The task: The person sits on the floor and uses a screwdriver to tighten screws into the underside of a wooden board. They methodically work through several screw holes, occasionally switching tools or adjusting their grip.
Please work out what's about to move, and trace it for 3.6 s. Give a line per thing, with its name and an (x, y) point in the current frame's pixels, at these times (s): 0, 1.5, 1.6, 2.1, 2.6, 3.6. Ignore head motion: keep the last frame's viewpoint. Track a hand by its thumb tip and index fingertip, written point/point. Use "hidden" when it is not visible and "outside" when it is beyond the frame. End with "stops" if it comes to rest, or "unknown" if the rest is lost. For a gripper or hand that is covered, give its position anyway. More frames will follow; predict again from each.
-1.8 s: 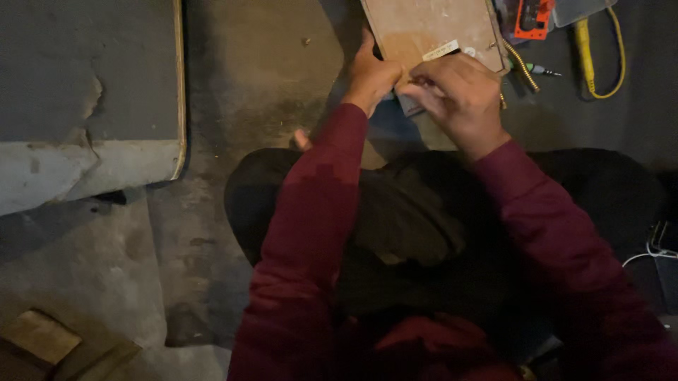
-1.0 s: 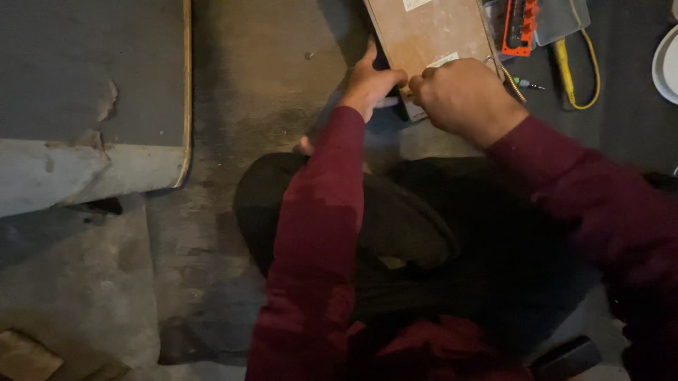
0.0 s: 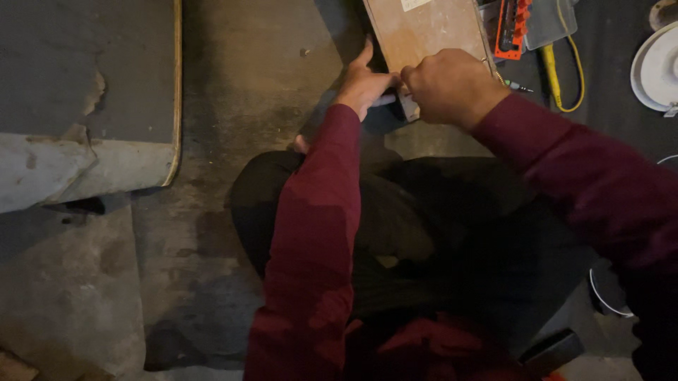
long wooden board: (422, 15) outside outside outside outside outside
thin metal screwdriver: (403, 83) (501, 59) (499, 59) (505, 60) (510, 59) (474, 88)
left hand: (401, 80)/(369, 38) (390, 74)/(374, 46) (393, 71)/(378, 47) (444, 84)/(451, 54) (453, 100)/(478, 61) (365, 110)/(368, 85)
right hand: (422, 101)/(418, 82) (503, 66)/(497, 67) (501, 69)/(496, 68) (505, 67)/(504, 65) (511, 65)/(500, 70) (469, 93)/(472, 92)

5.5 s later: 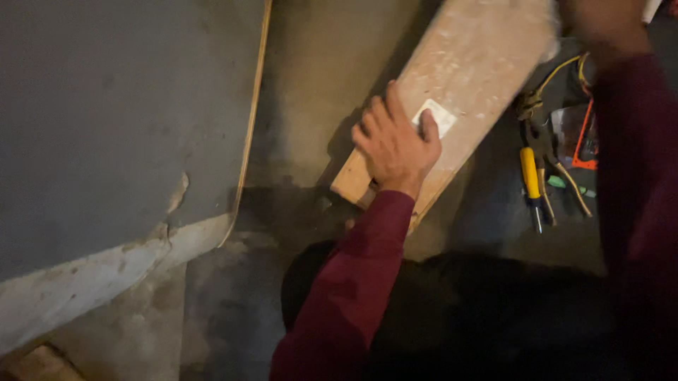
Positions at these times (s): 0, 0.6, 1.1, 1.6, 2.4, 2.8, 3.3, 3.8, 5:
long wooden board: (456, 90) (468, 147) (465, 150) (463, 155) (467, 154) (464, 148) (460, 150) (457, 140) (437, 188)
orange plastic module: (588, 135) (588, 135) (588, 135) (606, 202) outside stops
left hand: (428, 111)/(388, 79) (466, 151)/(444, 106) (474, 196)/(480, 140) (473, 197)/(480, 147) (470, 194)/(477, 148) (425, 172)/(425, 137) (450, 183)/(444, 138) (457, 188)/(456, 142) (538, 171)/(510, 143)

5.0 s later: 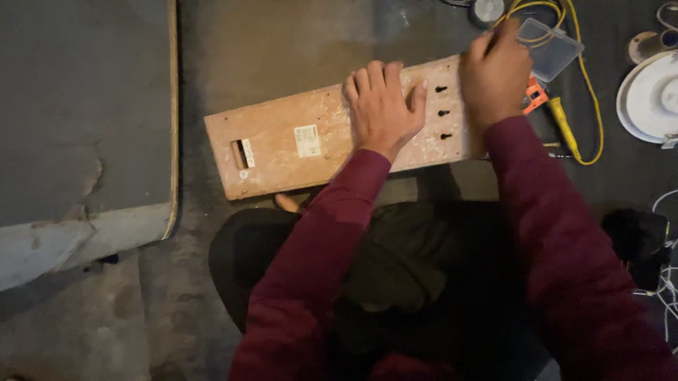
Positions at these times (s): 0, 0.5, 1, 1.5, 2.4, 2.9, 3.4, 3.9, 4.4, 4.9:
thin metal screwdriver: hidden (480, 43) (474, 68) (447, 56) (460, 68) (459, 54) (455, 63) (461, 71) (472, 73) (499, 73)
left hand: (424, 84)/(395, 64) (433, 78)/(399, 64) (449, 104)/(408, 59) (447, 101)/(406, 57) (443, 102)/(407, 56) (439, 102)/(407, 55) (445, 100)/(407, 54) (445, 98)/(407, 53) (446, 95)/(405, 49) (452, 94)/(409, 47)
right hand: (486, 34)/(495, 34) (475, 43)/(486, 39) (456, 79)/(465, 68) (456, 64)/(460, 59) (458, 73)/(458, 65) (451, 65)/(462, 63) (456, 71)/(455, 61) (450, 71)/(453, 64) (459, 71)/(460, 57) (498, 96)/(500, 68)

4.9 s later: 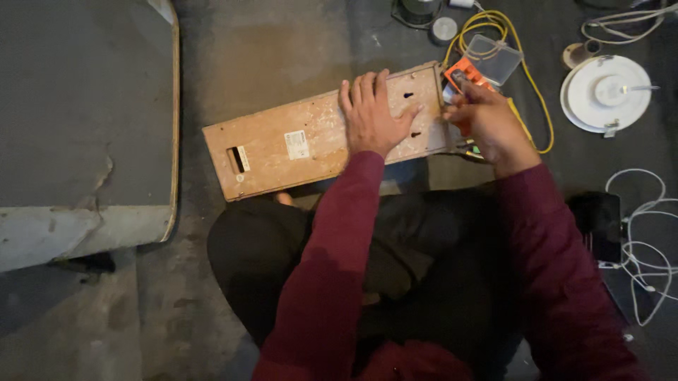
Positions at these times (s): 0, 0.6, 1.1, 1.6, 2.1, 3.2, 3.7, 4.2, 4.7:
thin metal screwdriver: (456, 90) (448, 69) (440, 61) (437, 61) (438, 59) (438, 57) (437, 57) (436, 58) (430, 59)
left hand: (420, 105)/(382, 70) (420, 109)/(384, 67) (418, 108)/(387, 63) (420, 104)/(388, 58) stops
right hand: (457, 107)/(456, 87) (447, 78)/(455, 64) (455, 59)/(451, 57) (454, 55)/(451, 53) (451, 51)/(450, 48) (449, 51)/(452, 52) (448, 52)/(450, 50) (445, 54)/(448, 50) (431, 46)/(439, 32)

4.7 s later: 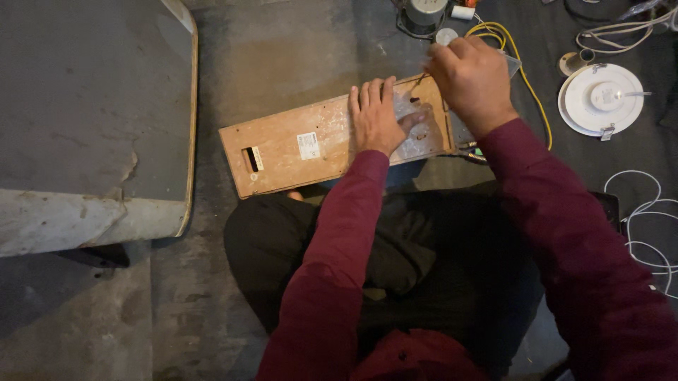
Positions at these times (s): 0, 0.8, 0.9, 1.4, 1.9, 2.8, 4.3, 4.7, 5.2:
right hand: (425, 63)/(432, 52) (418, 70)/(418, 54) (421, 67)/(421, 53) (424, 65)/(428, 53) (423, 74)/(437, 69) (417, 68)/(434, 65) (419, 68)/(430, 66) (408, 64)/(429, 66) (443, 74)/(442, 64)

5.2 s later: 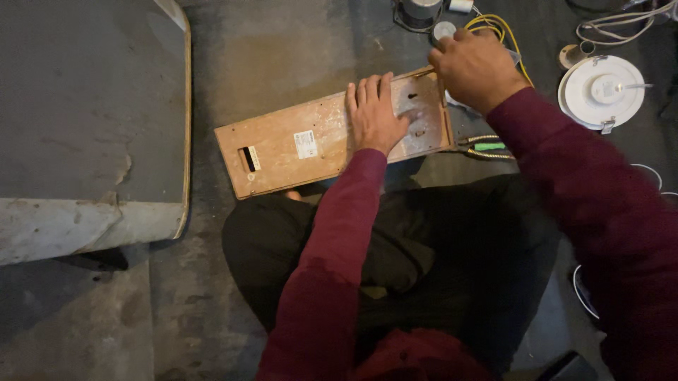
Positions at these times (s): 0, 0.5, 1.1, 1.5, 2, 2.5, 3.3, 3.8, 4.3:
long wooden board: (335, 132) (334, 134) (334, 135) (335, 137) (335, 136) (335, 139) (335, 138) (334, 139) (354, 130)
thin metal screwdriver: (430, 71) (422, 77) (419, 77) (417, 82) (417, 80) (418, 85) (415, 81) (419, 89) (459, 127)
left hand: (418, 115)/(386, 74) (420, 116)/(387, 75) (421, 116)/(386, 77) (416, 118)/(385, 78) (422, 118)/(385, 78) (414, 120)/(386, 81) (420, 120)/(385, 80) (407, 121)/(383, 83) (414, 162)/(411, 128)
right hand: (440, 73)/(440, 63) (437, 84)/(443, 82) (435, 78)/(429, 68) (427, 79)/(437, 68) (432, 81)/(433, 77) (427, 84)/(439, 74) (430, 81)/(431, 76) (422, 85)/(435, 84) (462, 133)/(463, 134)

